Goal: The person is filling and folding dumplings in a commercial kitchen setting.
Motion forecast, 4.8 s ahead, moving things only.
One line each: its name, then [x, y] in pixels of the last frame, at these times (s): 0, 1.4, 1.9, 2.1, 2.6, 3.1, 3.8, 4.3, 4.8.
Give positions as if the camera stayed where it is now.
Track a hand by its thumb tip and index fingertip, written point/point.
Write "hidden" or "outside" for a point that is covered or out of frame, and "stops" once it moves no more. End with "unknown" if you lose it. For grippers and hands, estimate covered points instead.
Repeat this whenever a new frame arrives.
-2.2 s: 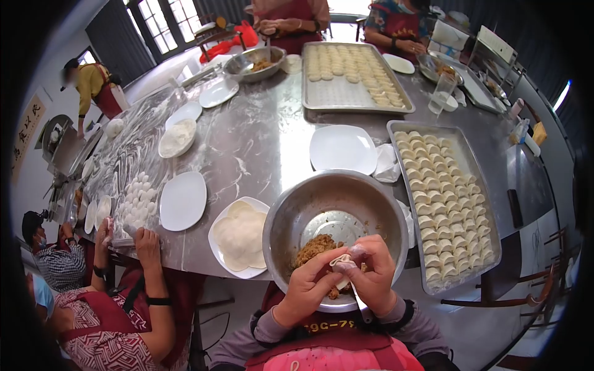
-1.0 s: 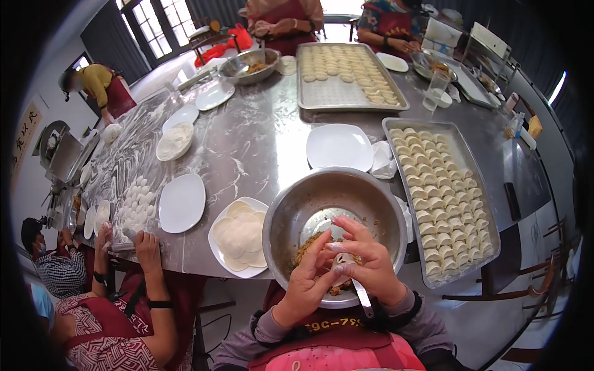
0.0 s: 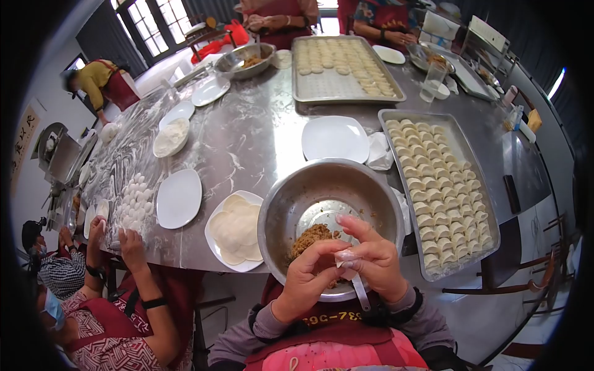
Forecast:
left hand: [342, 268]/[344, 244] [333, 262]/[343, 238] [330, 259]/[349, 243] [328, 256]/[348, 243] [328, 254]/[351, 243] [332, 250]/[351, 245] [331, 250]/[357, 250] [345, 251]/[360, 264] [346, 253]/[358, 272]
right hand: [343, 264]/[339, 254] [351, 250]/[346, 238] [365, 253]/[354, 235] [356, 254]/[352, 238] [362, 257]/[359, 240] [355, 258]/[353, 243] [352, 265]/[343, 259] [348, 276]/[345, 270] [347, 284]/[347, 274]

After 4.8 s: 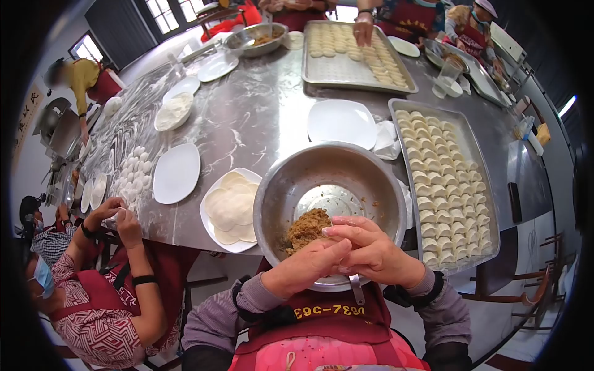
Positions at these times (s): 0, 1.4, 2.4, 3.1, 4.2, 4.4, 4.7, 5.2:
pleated dumpling: hidden [394, 243] [469, 153] [465, 155] hidden hidden hidden hidden
flat metal filling spatula: [355, 287] [355, 287] [355, 287] [355, 287] [355, 287] [355, 287] [355, 265] [359, 256]
left hand: [345, 241]/[356, 262] [357, 234]/[369, 221] [243, 204]/[251, 196] [242, 199]/[246, 190] [205, 227]/[201, 220] [220, 214]/[213, 202] [236, 209]/[229, 200] [249, 204]/[250, 200]
right hand: [342, 274]/[343, 264] [391, 247]/[395, 227] [468, 151]/[466, 146] [467, 155]/[465, 149] [418, 213]/[413, 203] [397, 255]/[384, 246] [363, 279]/[359, 264] [362, 267]/[360, 259]

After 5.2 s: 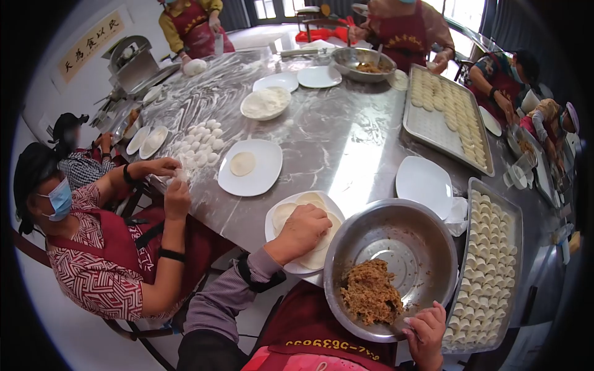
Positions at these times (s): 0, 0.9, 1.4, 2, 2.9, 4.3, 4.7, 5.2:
round dumpling wrapper: [316, 232] [321, 228] [304, 226] [294, 224] [284, 239] [318, 270] [317, 266] [357, 266]
flat metal filling spatula: [407, 318] [404, 320] [401, 312] [403, 319] [413, 314] [367, 294] [390, 295] [433, 281]
left hand: [324, 233]/[326, 230] [321, 230]/[328, 226] [292, 225]/[292, 222] [270, 223]/[288, 214] [282, 233]/[288, 226] [301, 271]/[315, 251] [297, 258]/[314, 243] [334, 258]/[355, 247]
right hand: [406, 329]/[410, 322] [413, 331]/[414, 325] [411, 322]/[415, 319] [409, 326]/[411, 322] [426, 328]/[427, 320] [380, 299]/[377, 293] [414, 289]/[406, 287] [462, 293]/[457, 284]

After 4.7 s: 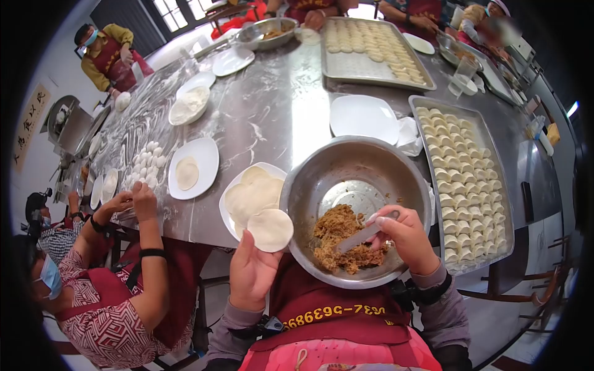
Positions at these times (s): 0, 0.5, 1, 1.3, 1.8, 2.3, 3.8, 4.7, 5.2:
round dumpling wrapper: [270, 230] [305, 215] [280, 225] [276, 227] [308, 230] [322, 236] [323, 240] [303, 226] [297, 231]
flat metal filling spatula: [363, 235] [404, 205] [377, 205] [366, 217] [376, 221] [372, 232] [355, 235] [344, 240] [389, 255]
left hand: [244, 229]/[260, 209] [274, 214]/[296, 197] [250, 227]/[267, 206] [247, 230]/[263, 210] [282, 226]/[309, 208] [275, 228]/[323, 210] [288, 234]/[323, 219] [258, 223]/[302, 205] [262, 225]/[294, 209]
right hand: [380, 219]/[371, 220] [437, 205]/[426, 197] [400, 205]/[390, 199] [391, 212]/[378, 209] [420, 221]/[404, 213] [410, 248]/[402, 237] [401, 228]/[390, 223] [369, 282]/[364, 274] [409, 268]/[405, 261]

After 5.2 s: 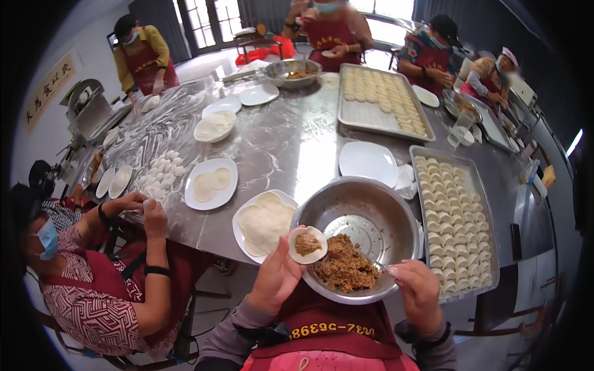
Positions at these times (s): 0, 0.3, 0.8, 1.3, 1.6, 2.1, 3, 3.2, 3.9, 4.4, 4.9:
round dumpling wrapper: [307, 245] [331, 258] [370, 268] [369, 272] [368, 274] [363, 269] stops
flat metal filling spatula: [381, 268] [373, 282] [373, 287] [374, 292] stops
left hand: [280, 235]/[306, 228] [311, 246]/[331, 239] [353, 249]/[373, 248] [374, 287]/[377, 257] [369, 283]/[376, 260] [364, 280]/[370, 252] [364, 276]/[371, 260] [364, 274]/[368, 256] [364, 279]/[370, 265] [360, 273]/[366, 255] [364, 276]/[368, 252]
right hand: [397, 281]/[393, 273] [383, 301]/[381, 292] [384, 288]/[385, 286] [375, 274]/[381, 267] [382, 271]/[386, 263] [376, 277]/[380, 267] [371, 276]/[380, 266] [375, 275]/[381, 270] [373, 276]/[380, 271] [371, 276]/[377, 270] [370, 272]/[376, 266]

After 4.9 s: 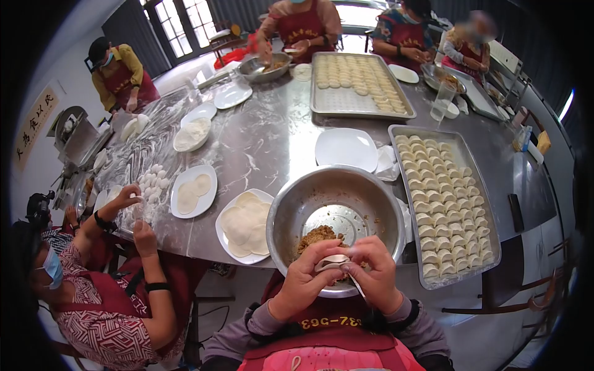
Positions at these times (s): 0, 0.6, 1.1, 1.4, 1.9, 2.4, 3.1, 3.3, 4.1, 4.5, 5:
round dumpling wrapper: [333, 263] [339, 266] [335, 253] [338, 260] [336, 260] [338, 263] [341, 260] [341, 261] [334, 266] [341, 277] [343, 269]
left hand: [338, 270]/[340, 244] [339, 274]/[346, 250] [334, 260]/[339, 234] [336, 268]/[344, 245] [333, 262]/[339, 240] [335, 266]/[338, 235] [340, 270]/[344, 244] [338, 269]/[340, 239] [332, 270]/[327, 231] [340, 273]/[345, 250] [344, 271]/[346, 252]
right hand: [346, 264]/[351, 258] [349, 264]/[354, 258] [344, 258]/[350, 252] [345, 259]/[351, 253] [343, 260]/[347, 254] [345, 262]/[350, 253] [344, 258]/[351, 249] [345, 257]/[348, 249] [335, 267]/[331, 242] [338, 268]/[328, 258] [340, 269]/[334, 255]

